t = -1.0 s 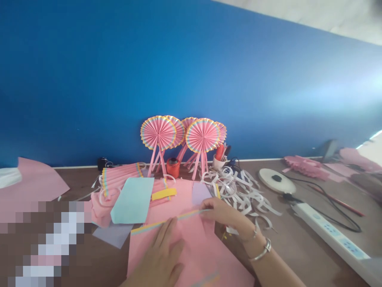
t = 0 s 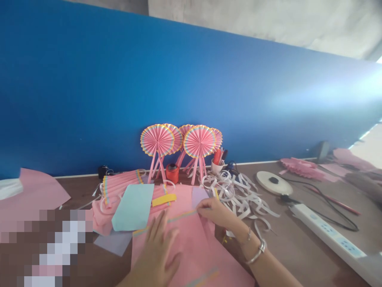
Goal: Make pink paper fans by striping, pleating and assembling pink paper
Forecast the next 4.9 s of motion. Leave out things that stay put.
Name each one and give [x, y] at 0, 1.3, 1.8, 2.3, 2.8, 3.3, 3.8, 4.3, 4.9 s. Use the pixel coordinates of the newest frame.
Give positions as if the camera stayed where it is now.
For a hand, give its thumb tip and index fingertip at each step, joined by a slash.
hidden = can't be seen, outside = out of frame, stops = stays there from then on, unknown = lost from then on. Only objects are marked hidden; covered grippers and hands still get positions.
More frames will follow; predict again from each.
pink paper sheet with yellow and blue edge stripes: [178, 249] [174, 261] [155, 256] [173, 214] [168, 213] [170, 212] [171, 219] stops
left hand: [171, 248]/[178, 232] [164, 233]/[173, 212] [156, 220]/[176, 203] [175, 263]/[169, 243] [151, 234]/[151, 241] [151, 243]/[154, 249] [153, 254]/[157, 252] [147, 252]/[149, 264] [147, 249]/[149, 256]
right hand: [202, 212]/[198, 216] [179, 227]/[180, 226] [193, 217]/[188, 214] [191, 214]/[191, 218] outside/[187, 229] [200, 228]/[199, 203] [198, 241]/[197, 247] [198, 236]/[201, 246] [198, 233]/[200, 242]

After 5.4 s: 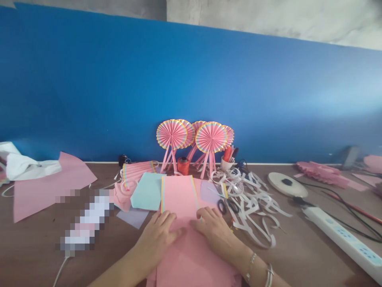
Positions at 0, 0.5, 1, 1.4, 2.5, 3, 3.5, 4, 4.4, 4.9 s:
pink paper sheet with yellow and blue edge stripes: [180, 202] [180, 201] [187, 190] [168, 191] [180, 199] [179, 199] [179, 199] [178, 198] [179, 198] [181, 192]
left hand: [171, 233]/[186, 230] [160, 237]/[162, 245] [169, 224]/[175, 223] [170, 204]/[174, 206] [165, 219]/[165, 228] [160, 217]/[159, 225] [161, 219]/[158, 227] [164, 221]/[177, 218] [158, 225]/[161, 233] [161, 224]/[170, 225]
right hand: [202, 225]/[191, 225] [211, 227]/[200, 229] [210, 214]/[204, 219] [201, 223]/[194, 220] [201, 217]/[200, 222] [200, 214]/[196, 216] [201, 214]/[198, 216] [199, 217]/[189, 216] [202, 221]/[197, 226] [202, 210]/[198, 214]

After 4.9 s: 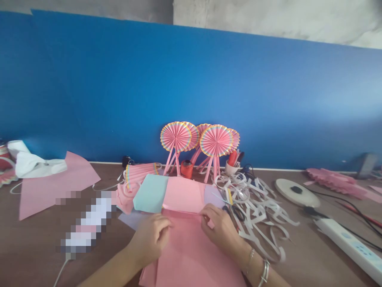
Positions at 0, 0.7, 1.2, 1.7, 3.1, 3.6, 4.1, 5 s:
pink paper sheet with yellow and blue edge stripes: [184, 196] [162, 185] [176, 200] [179, 204] [179, 205] [179, 205] [179, 205] [182, 196]
left hand: [163, 229]/[172, 231] [156, 212]/[161, 213] [174, 225]/[176, 226] [170, 228]/[171, 236] [163, 223]/[168, 228] [163, 224]/[166, 230] [161, 225]/[168, 230] [158, 218]/[165, 225]
right hand: [206, 216]/[201, 220] [196, 245]/[199, 241] [199, 234]/[193, 225] [202, 225]/[200, 233] [202, 223]/[202, 227] [203, 224]/[200, 227] [205, 224]/[201, 224] [204, 218]/[197, 221]

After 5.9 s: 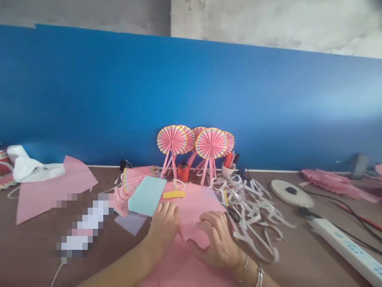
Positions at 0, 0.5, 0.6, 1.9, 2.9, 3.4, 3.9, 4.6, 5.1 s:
pink paper sheet with yellow and blue edge stripes: [188, 219] [185, 198] [187, 199] [181, 210] [180, 210] [180, 209] [180, 209] [185, 197] [170, 181]
left hand: [172, 216]/[176, 216] [183, 206]/[191, 202] [181, 204]/[189, 201] [159, 228]/[161, 232] [159, 228]/[161, 234] [160, 230]/[172, 225] [155, 232]/[158, 243] [174, 226]/[175, 231] [161, 197]/[171, 181]
right hand: [194, 237]/[196, 227] [208, 217]/[202, 215] [210, 216]/[203, 214] [203, 224]/[202, 229] [203, 227]/[200, 230] [203, 227]/[194, 224] [203, 232]/[201, 240] [202, 219]/[194, 220] [191, 248]/[186, 233]

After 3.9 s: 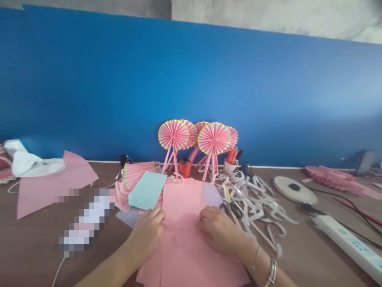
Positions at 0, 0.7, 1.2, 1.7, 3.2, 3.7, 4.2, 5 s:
pink paper sheet with yellow and blue edge stripes: [182, 205] [187, 193] [172, 177] [174, 204] [180, 205] [180, 204] [180, 204] [187, 193]
left hand: [157, 227]/[160, 238] [176, 221]/[177, 227] [163, 193]/[173, 177] [178, 223]/[189, 213] [162, 221]/[167, 223] [160, 223]/[171, 222] [158, 225]/[163, 235] [174, 228]/[180, 218]
right hand: [205, 227]/[203, 235] [205, 215]/[197, 216] [193, 243]/[188, 228] [199, 224]/[196, 218] [203, 216]/[200, 214] [204, 217]/[196, 213] [205, 222]/[199, 229] [203, 213]/[199, 217]

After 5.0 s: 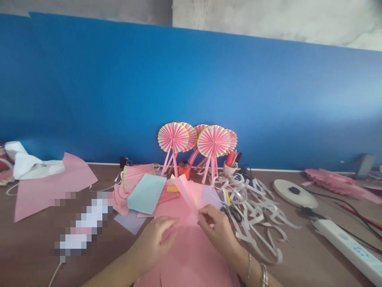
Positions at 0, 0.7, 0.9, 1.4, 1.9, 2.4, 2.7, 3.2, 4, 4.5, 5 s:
pink paper sheet with yellow and blue edge stripes: [187, 196] [188, 198] [185, 201] [187, 210] [187, 210] [190, 211] [190, 210] [190, 210] [190, 210] [194, 195] [188, 203]
left hand: [173, 231]/[180, 222] [174, 205]/[185, 193] [181, 221]/[188, 216] [175, 229]/[179, 233] [178, 225]/[181, 231] [178, 224]/[181, 229] [178, 224]/[181, 228] [177, 225]/[180, 230] [174, 230]/[175, 240] [172, 226]/[183, 224] [175, 206]/[174, 219]
right hand: [202, 217]/[199, 220] [206, 224]/[200, 220] [201, 218]/[195, 220] [208, 228]/[204, 231] [211, 228]/[204, 230] [214, 227]/[211, 230] [213, 226]/[211, 229] [213, 225]/[211, 227] [210, 234]/[207, 239] [212, 217]/[208, 218] [192, 254]/[184, 240]

